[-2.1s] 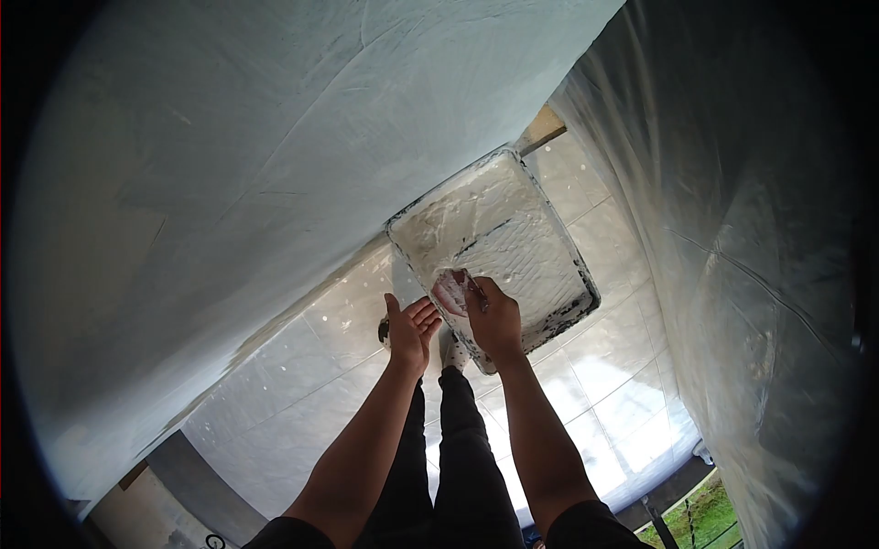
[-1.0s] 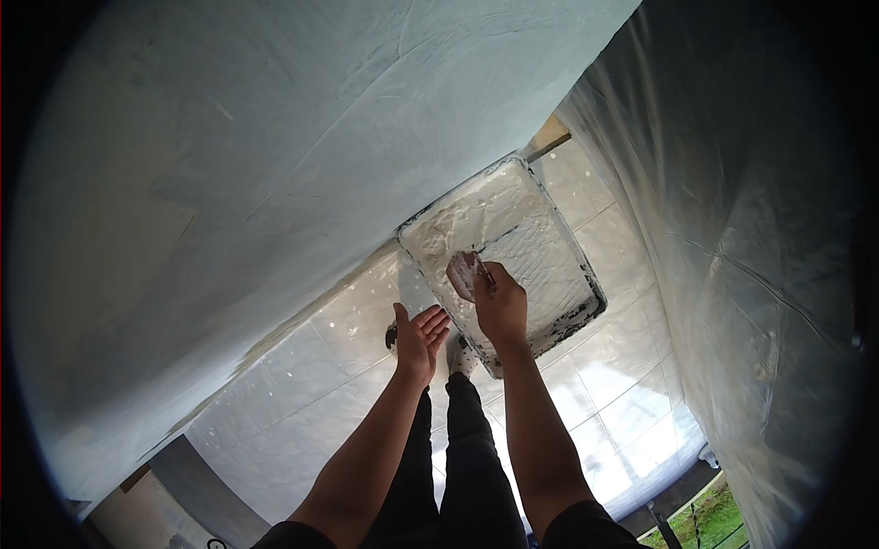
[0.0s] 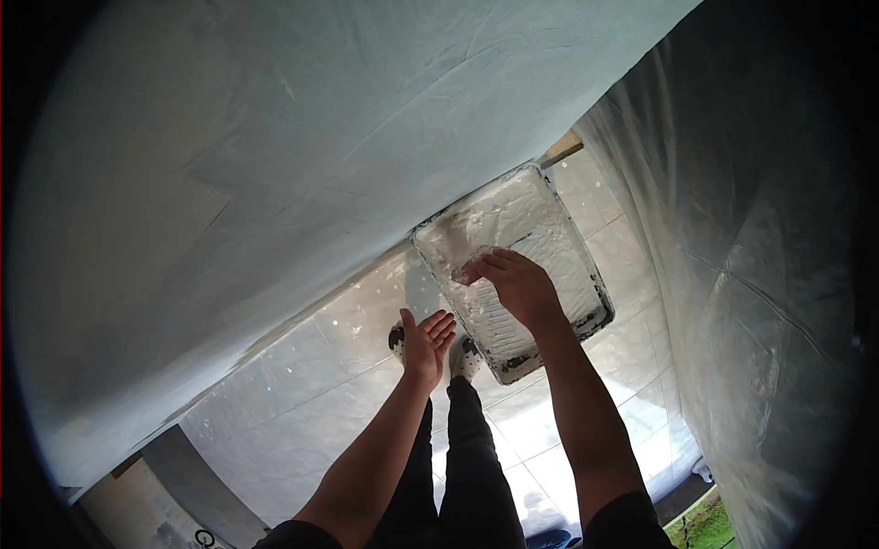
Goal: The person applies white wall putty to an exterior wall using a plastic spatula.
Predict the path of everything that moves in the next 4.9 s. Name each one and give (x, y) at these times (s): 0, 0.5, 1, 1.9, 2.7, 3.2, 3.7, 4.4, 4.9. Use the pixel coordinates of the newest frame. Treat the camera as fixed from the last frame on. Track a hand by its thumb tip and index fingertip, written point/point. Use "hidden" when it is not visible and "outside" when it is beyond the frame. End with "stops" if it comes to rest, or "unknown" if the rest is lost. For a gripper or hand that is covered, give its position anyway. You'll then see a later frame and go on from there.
putty-smeared red plastic spatula: (471, 270) (478, 295) (468, 258) (457, 324) (494, 307) (472, 308) (508, 328) (498, 317) (484, 311)
left hand: (399, 310)/(446, 313) (402, 311)/(449, 314) (402, 315)/(449, 318) (382, 313)/(431, 323) (390, 310)/(441, 321) unknown
right hand: (494, 274)/(478, 270) (495, 302)/(480, 300) (481, 259)/(473, 252) (450, 353)/(460, 325) (499, 312)/(501, 295) (492, 305)/(490, 295) (519, 341)/(520, 330) (512, 327)/(511, 318) (496, 318)/(497, 309)

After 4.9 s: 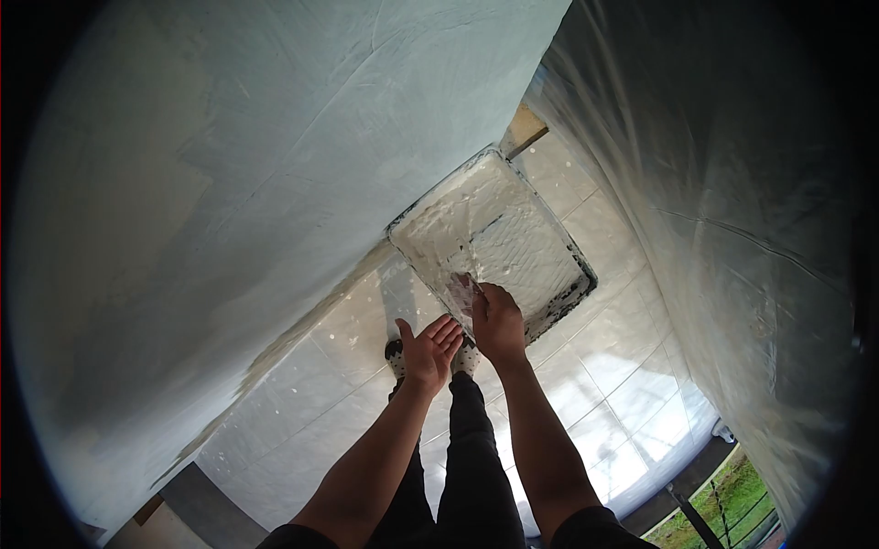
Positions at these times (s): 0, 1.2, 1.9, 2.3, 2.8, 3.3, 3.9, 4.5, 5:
putty-smeared red plastic spatula: (464, 292) (476, 300) (471, 310) (476, 306) (473, 303) (499, 306) (558, 482) hidden hidden
right hand: (477, 298)/(477, 289) (488, 304)/(487, 297) (484, 312)/(484, 306) (493, 304)/(490, 299) (489, 304)/(486, 299) (518, 306)/(510, 299) (592, 525)/(585, 436) unknown

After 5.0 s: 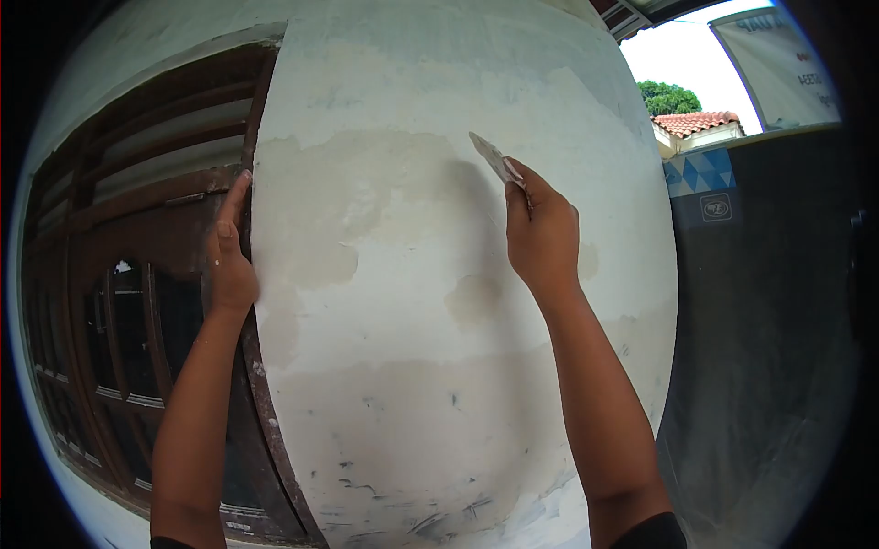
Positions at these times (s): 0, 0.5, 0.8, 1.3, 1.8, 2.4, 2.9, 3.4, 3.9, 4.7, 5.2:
putty-smeared red plastic spatula: (496, 161) (464, 156) (465, 194) (463, 185) (453, 175) (471, 199) (464, 207) (453, 198) (469, 191) (472, 176) (463, 197)
left hand: (221, 219)/(244, 175) (177, 230)/(229, 177) unknown
right hand: (516, 196)/(510, 183) (481, 185)/(478, 150) (485, 224)/(475, 187) (482, 214)/(474, 179) (478, 202)/(467, 167) (496, 226)/(485, 192) (490, 237)/(477, 203) (478, 230)/(463, 194) (492, 226)/(482, 189) (497, 209)/(492, 172) (488, 224)/(482, 186)

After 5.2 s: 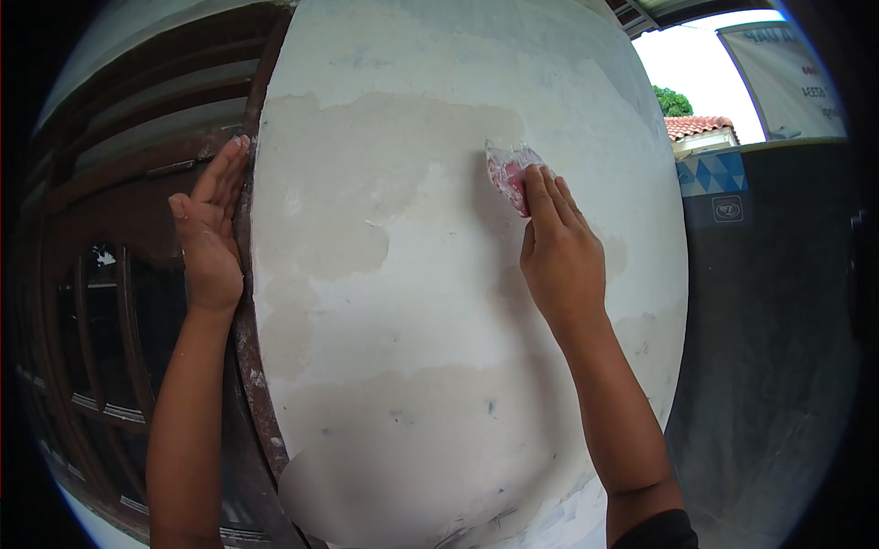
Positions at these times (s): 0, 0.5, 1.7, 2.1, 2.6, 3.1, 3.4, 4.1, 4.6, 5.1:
putty-smeared red plastic spatula: (514, 177) (526, 182) (520, 148) (485, 205) (492, 182) (515, 164) (538, 138) (500, 125) (522, 146) (545, 248)
right hand: (541, 209)/(537, 167) (549, 218)/(549, 179) (545, 187)/(541, 149) (506, 235)/(500, 195) (514, 218)/(506, 177) (538, 203)/(531, 167) (566, 179)/(561, 144) (533, 163)/(528, 128) (549, 179)/(548, 144) (568, 292)/(567, 250)

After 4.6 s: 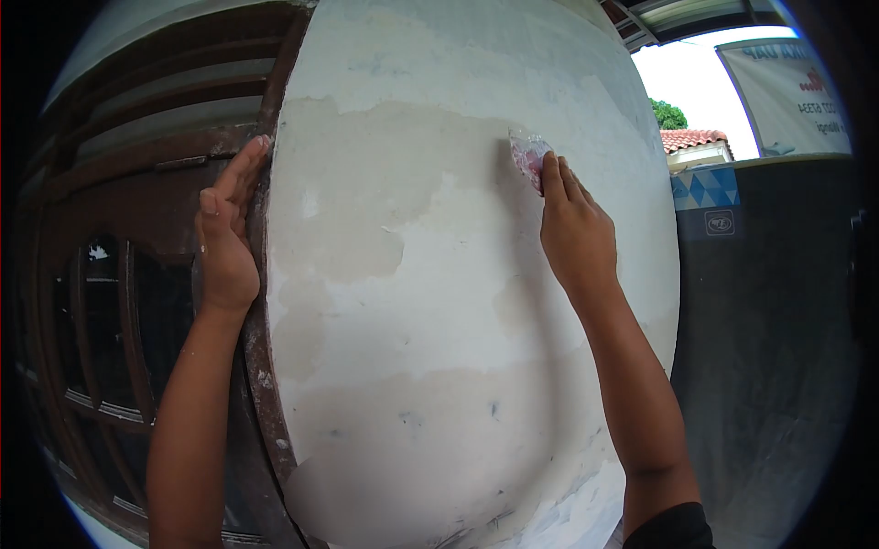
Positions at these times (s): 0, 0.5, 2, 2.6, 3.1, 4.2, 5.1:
putty-smeared red plastic spatula: (532, 161) (550, 258) outside outside outside outside outside
left hand: (199, 191)/(260, 143) (194, 192)/(258, 142) outside stops
right hand: (555, 194)/(556, 161) (570, 300)/(571, 261) outside outside outside outside outside

